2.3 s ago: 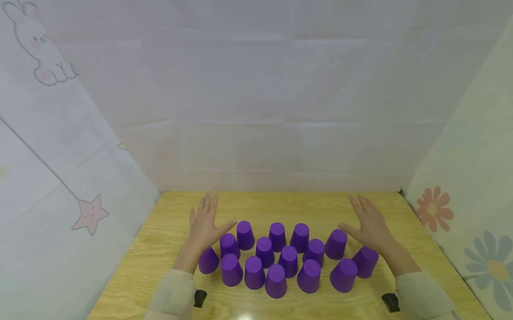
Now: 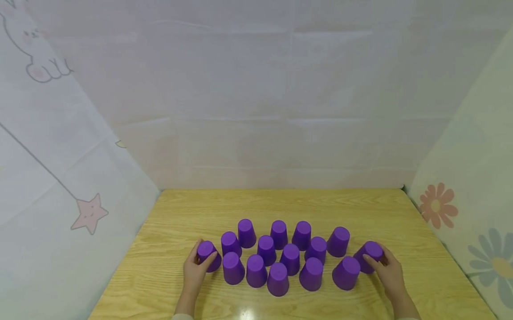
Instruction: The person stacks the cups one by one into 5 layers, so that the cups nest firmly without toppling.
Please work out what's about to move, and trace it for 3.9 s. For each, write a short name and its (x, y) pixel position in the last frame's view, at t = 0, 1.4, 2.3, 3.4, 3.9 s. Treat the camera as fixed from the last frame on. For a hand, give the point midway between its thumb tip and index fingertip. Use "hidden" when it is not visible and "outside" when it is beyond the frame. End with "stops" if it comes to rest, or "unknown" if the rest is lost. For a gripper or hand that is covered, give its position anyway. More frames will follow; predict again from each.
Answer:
purple plastic cup: (369, 257) (378, 237) (361, 201) (322, 196) (304, 199)
right hand: (362, 249) (372, 231) (355, 195) (315, 188) (298, 192)

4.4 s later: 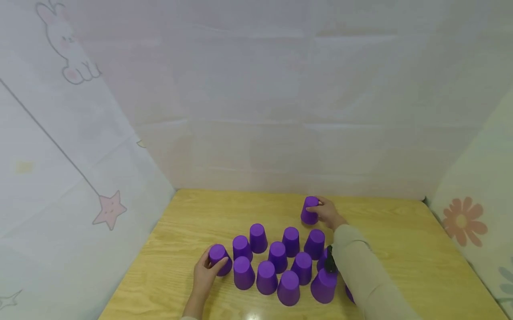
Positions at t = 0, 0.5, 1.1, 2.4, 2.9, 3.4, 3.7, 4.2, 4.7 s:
purple plastic cup: (220, 260) (220, 259) (220, 259) (220, 260) (216, 256) (211, 245) (211, 239) (217, 224) (227, 212)
left hand: (215, 251) (215, 250) (215, 251) (214, 251) (210, 247) (204, 235) (204, 229) (214, 216) (224, 203)
right hand: (303, 204) (303, 207) (303, 206) (303, 199) (303, 197) (313, 200) (321, 205) (332, 212) (349, 224)

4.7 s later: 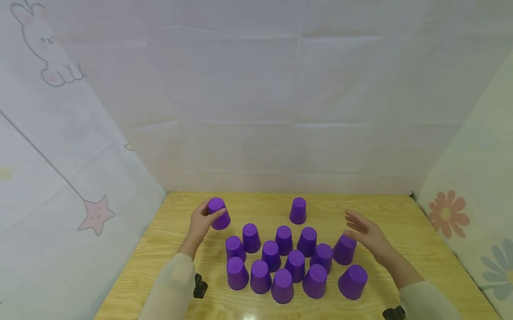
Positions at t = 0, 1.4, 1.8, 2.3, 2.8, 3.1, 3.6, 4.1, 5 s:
purple plastic cup: (219, 213) (255, 196) (261, 195) (272, 197) (278, 202) (276, 204) (276, 206) (280, 208) (281, 209)
left hand: (215, 204) (252, 188) (259, 186) (269, 189) (273, 195) (272, 197) (272, 200) (275, 202) (275, 202)
right hand: (340, 221) (360, 249) (357, 255) (350, 262) (348, 266) (347, 270) stops

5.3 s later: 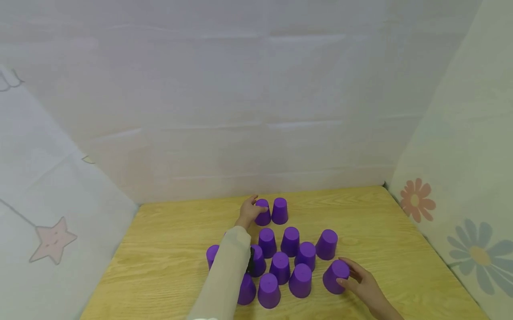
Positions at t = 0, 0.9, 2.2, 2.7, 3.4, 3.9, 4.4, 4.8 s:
purple plastic cup: (336, 276) (342, 274) (352, 268) (358, 259) (353, 237) (339, 220) (323, 211) (312, 205)
left hand: (256, 201) (242, 177) (208, 210) (202, 227) (197, 247) (200, 264) (206, 273) (209, 276)
right hand: (332, 268) (337, 265) (349, 259) (355, 249) (348, 228) (334, 212) (317, 202) (306, 197)

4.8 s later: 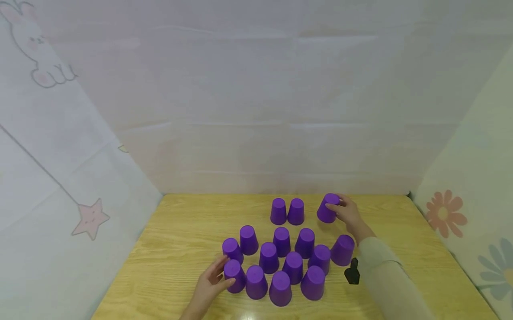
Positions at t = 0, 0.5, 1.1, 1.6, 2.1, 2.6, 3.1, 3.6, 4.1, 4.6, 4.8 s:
purple plastic cup: (329, 208) (321, 209) (316, 212) stops
purple plastic cup: (234, 276) (235, 276) (236, 276) (235, 276) (232, 276) (225, 275) (210, 269) (199, 256) (200, 239) (209, 221) (212, 216)
left hand: (224, 267) (226, 269) (228, 268) (227, 270) (223, 268) (216, 267) (200, 260) (189, 245) (191, 229) (200, 212) (205, 207)
right hand: (323, 199) (315, 201) (311, 205) (310, 206) (311, 207) (310, 203) (314, 195) (320, 191) (324, 195) (334, 206) (335, 212)

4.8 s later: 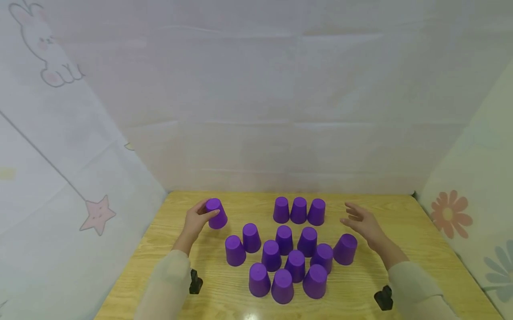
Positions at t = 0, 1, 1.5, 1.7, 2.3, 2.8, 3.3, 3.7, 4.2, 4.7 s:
purple plastic cup: (216, 213) (245, 203) (253, 204) (254, 203) (258, 205) (260, 208) stops
left hand: (209, 205) (239, 194) (247, 195) (249, 195) (252, 197) (255, 198) (257, 201) (259, 203) (257, 203) (256, 200)
right hand: (338, 211) (344, 232) (343, 239) (343, 241) (338, 240) stops

